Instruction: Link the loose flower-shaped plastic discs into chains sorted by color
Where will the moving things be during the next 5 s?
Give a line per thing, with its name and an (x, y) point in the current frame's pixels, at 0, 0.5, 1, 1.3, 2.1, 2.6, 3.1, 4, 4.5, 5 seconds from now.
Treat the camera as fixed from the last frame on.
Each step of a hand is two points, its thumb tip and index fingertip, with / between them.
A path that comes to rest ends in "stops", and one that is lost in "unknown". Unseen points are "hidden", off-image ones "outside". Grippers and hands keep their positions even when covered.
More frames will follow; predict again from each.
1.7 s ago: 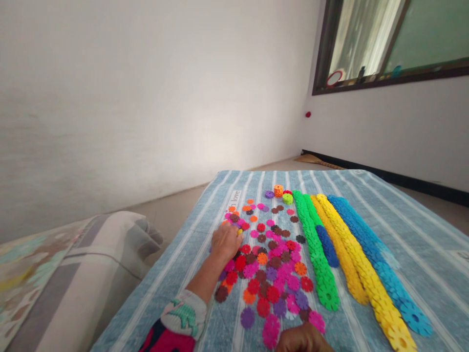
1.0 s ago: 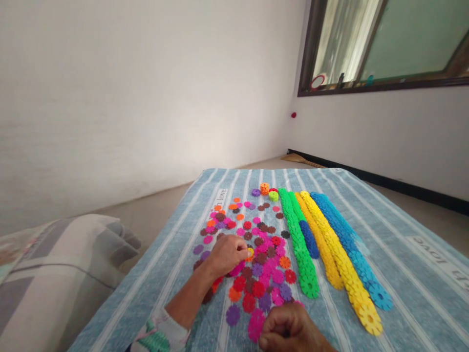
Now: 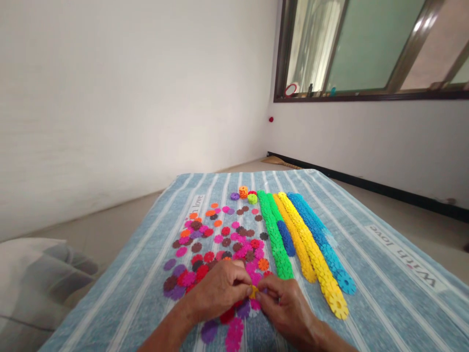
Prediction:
yellow flower disc: (254, 291) (256, 283) (289, 270) (314, 265) hidden hidden hidden hidden hidden hidden
left hand: (248, 290)/(244, 304) (244, 285)/(243, 296) (234, 260)/(233, 271) (235, 260)/(234, 271) (201, 248)/(202, 253) (188, 240)/(190, 237) (181, 239)/(186, 236) (183, 239)/(189, 235) (185, 240)/(192, 239) (186, 241)/(192, 242)
right hand: (259, 295)/(260, 306) (265, 286)/(263, 298) (298, 269)/(295, 280) (319, 267)/(315, 275) (258, 317)/(261, 330) (253, 325)/(248, 312) outside/(235, 310) (226, 308)/(229, 279) (233, 288)/(235, 281) (228, 292)/(228, 276)

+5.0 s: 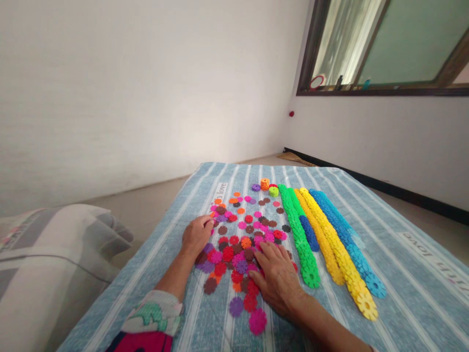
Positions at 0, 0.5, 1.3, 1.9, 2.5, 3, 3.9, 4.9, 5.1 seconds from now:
left hand: (212, 220)/(216, 222) (212, 221)/(216, 221) (213, 222)/(216, 222) (212, 224)/(215, 224) (212, 223)/(215, 225) (213, 224)/(215, 224) (220, 229)/(223, 228) (255, 252)/(258, 240) (257, 258)/(261, 245)
right hand: (251, 271)/(251, 257) (247, 287)/(247, 279) (261, 326)/(261, 289) (236, 287)/(237, 258) (229, 291)/(235, 258) (250, 304)/(246, 294) (250, 321)/(244, 300) (240, 346)/(242, 299) (239, 338)/(242, 299)

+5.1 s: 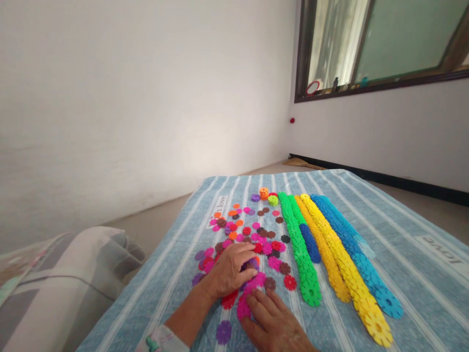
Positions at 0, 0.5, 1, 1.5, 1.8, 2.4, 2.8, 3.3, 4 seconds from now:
left hand: (255, 273)/(260, 259) (245, 252)/(252, 248) unknown
right hand: outside/(240, 319) (243, 323)/(240, 319) (237, 324)/(238, 322) (239, 323)/(235, 319) (238, 328)/(235, 319) outside/(236, 321) outside/(234, 319) (235, 328)/(235, 324) (232, 342)/(238, 330)

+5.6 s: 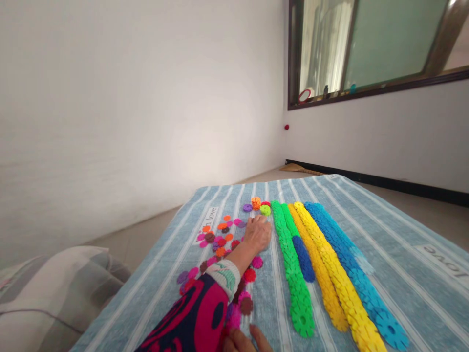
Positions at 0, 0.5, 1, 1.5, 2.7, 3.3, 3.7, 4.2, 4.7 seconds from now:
left hand: (269, 229)/(268, 232) (253, 228)/(256, 227) (240, 237)/(241, 239) (225, 248)/(227, 253) (237, 243)/(230, 247) (233, 245)/(234, 244) (229, 243)/(233, 239) (228, 247)/(233, 244) (231, 251)/(231, 251)

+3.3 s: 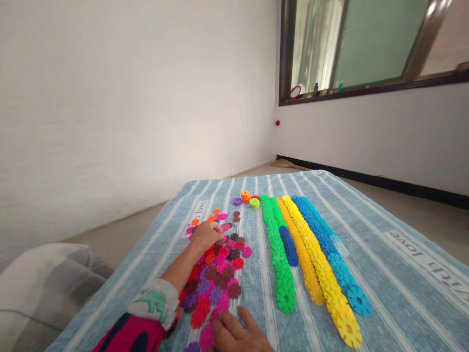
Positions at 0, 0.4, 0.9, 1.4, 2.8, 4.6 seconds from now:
left hand: (222, 238)/(223, 237) (217, 237)/(221, 233) (217, 241)/(222, 238) (220, 244)/(220, 244) (219, 219)/(220, 218) (217, 219)/(215, 220)

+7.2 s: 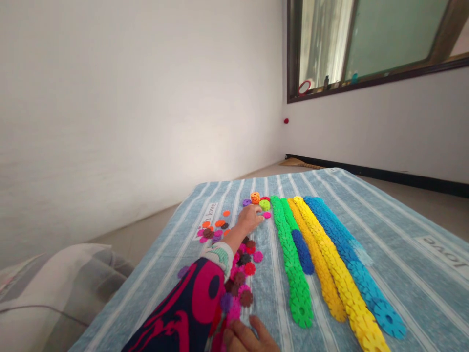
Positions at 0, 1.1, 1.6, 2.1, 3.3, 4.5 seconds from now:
left hand: (262, 218)/(262, 214) (231, 259)/(233, 259) (232, 264)/(232, 263) (223, 255)/(226, 255) (211, 253)/(218, 248) (216, 252)/(220, 247)
right hand: outside/(218, 338) outside stops

